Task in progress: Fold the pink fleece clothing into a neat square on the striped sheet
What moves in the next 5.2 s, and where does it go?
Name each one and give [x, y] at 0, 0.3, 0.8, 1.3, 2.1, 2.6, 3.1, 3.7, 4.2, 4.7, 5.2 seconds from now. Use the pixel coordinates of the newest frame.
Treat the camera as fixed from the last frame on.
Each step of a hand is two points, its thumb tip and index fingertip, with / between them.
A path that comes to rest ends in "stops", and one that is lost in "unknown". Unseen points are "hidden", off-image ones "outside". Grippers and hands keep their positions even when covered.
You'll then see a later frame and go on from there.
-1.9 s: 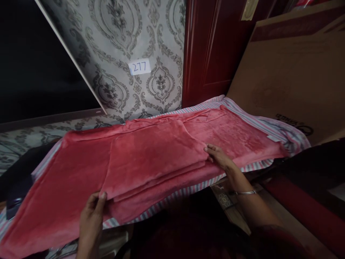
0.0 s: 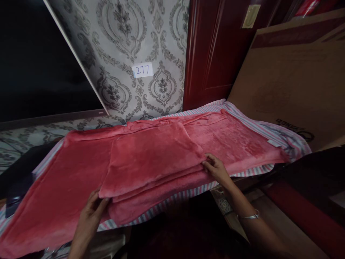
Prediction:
folded pink fleece garment: [151, 158] [152, 157] [154, 157] [155, 157] [154, 159] [154, 159] [154, 158] [154, 158] [155, 158] stops
left hand: [110, 195]/[109, 191] [106, 174]/[104, 176] [139, 157]/[138, 149] [121, 172]/[119, 169] [119, 179]/[119, 181] [121, 189]/[121, 192] [110, 188]/[114, 186] [121, 187]/[118, 191] [113, 189]/[114, 190] [123, 186]/[124, 180] [123, 180]/[125, 182]
right hand: [200, 161]/[201, 158] [199, 144]/[200, 143] [179, 141]/[175, 134] [192, 150]/[190, 145] [195, 152]/[192, 147] [199, 161]/[198, 156] [201, 157]/[202, 160] [196, 160]/[200, 164] [199, 160]/[201, 164] [198, 161]/[199, 164] [196, 161]/[201, 167]

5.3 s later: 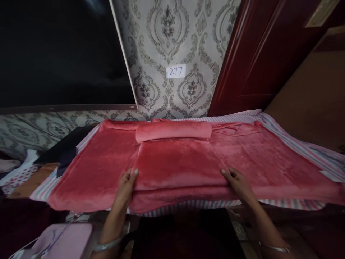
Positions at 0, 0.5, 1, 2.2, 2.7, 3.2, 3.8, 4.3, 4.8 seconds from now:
left hand: [140, 169]/[142, 170] [139, 173]/[140, 174] [138, 176]/[137, 177] [162, 168]/[162, 158] [162, 168]/[162, 159] unknown
right hand: [220, 169]/[223, 176] [225, 170]/[226, 176] [223, 170]/[226, 177] [199, 142]/[199, 137] [203, 135]/[200, 135] [202, 134]/[200, 134] [203, 138]/[202, 136] [201, 146]/[203, 138] [190, 143]/[191, 136]

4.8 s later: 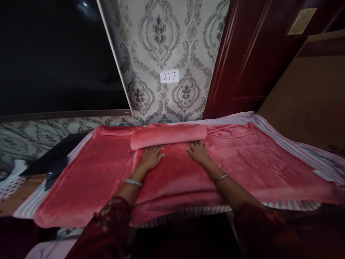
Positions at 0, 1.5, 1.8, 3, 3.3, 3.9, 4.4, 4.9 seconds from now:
left hand: [163, 154]/[163, 146] [144, 182]/[144, 171] [133, 191]/[130, 183] [136, 198]/[135, 194] [137, 190]/[136, 192] [131, 192]/[128, 199] stops
right hand: [186, 148]/[187, 141] [205, 169]/[203, 161] [219, 176]/[218, 170] [221, 184]/[220, 180] [217, 180]/[216, 176] [224, 177]/[223, 184] [226, 176]/[228, 188] [224, 179]/[226, 179]

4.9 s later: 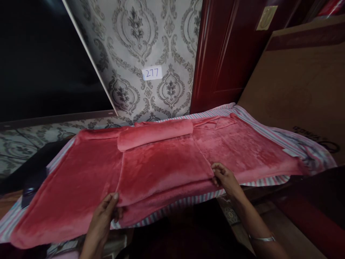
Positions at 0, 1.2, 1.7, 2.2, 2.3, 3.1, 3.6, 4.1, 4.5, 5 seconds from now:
left hand: [120, 194]/[118, 205] [119, 193]/[115, 204] [128, 198]/[122, 198] [123, 200]/[117, 201] [124, 200]/[119, 202] [142, 180]/[140, 167] [141, 180]/[139, 167] [141, 177]/[139, 167] [155, 163]/[154, 153] [151, 160]/[147, 151]
right hand: [210, 169]/[213, 169] [213, 167]/[216, 172] [207, 176]/[211, 177] [210, 173]/[213, 173] [209, 174]/[213, 173] [187, 167]/[185, 154] [187, 166]/[185, 154] [187, 164]/[185, 154] [173, 157]/[171, 149] [175, 155]/[174, 147]

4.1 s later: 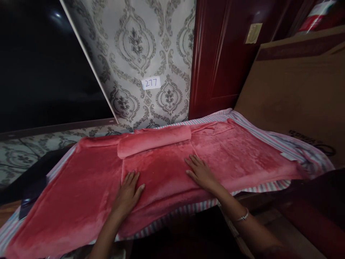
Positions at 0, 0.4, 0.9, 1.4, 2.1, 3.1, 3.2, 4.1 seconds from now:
folded pink fleece garment: [159, 167] [159, 167] [160, 166] [160, 166] [161, 166] [161, 166] [162, 167] [165, 163]
left hand: [141, 184]/[139, 173] [155, 169]/[154, 159] [151, 166]/[147, 158] [148, 166]/[143, 157] [136, 160]/[134, 157] [148, 157]/[148, 149] stops
right hand: [186, 170]/[184, 160] [173, 163]/[170, 155] [175, 161]/[173, 153] [178, 158]/[179, 149] [179, 157]/[180, 149] [179, 157]/[180, 149] [181, 157]/[180, 149] [182, 127]/[179, 131]

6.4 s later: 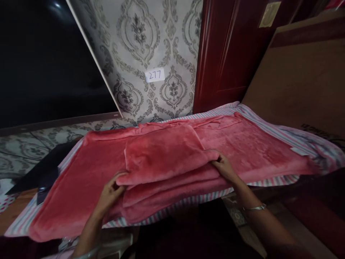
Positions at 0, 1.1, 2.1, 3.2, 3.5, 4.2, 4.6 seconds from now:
left hand: [128, 182]/[127, 175] [125, 182]/[124, 194] [129, 178]/[127, 174] [129, 153]/[124, 141] [132, 157]/[127, 149] [133, 171]/[127, 163] [163, 163]/[157, 149]
right hand: [208, 159]/[206, 154] [216, 156]/[210, 156] [209, 155]/[208, 151] [195, 139]/[195, 129] [198, 143]/[198, 138] [204, 152]/[205, 146] [178, 156]/[176, 142]

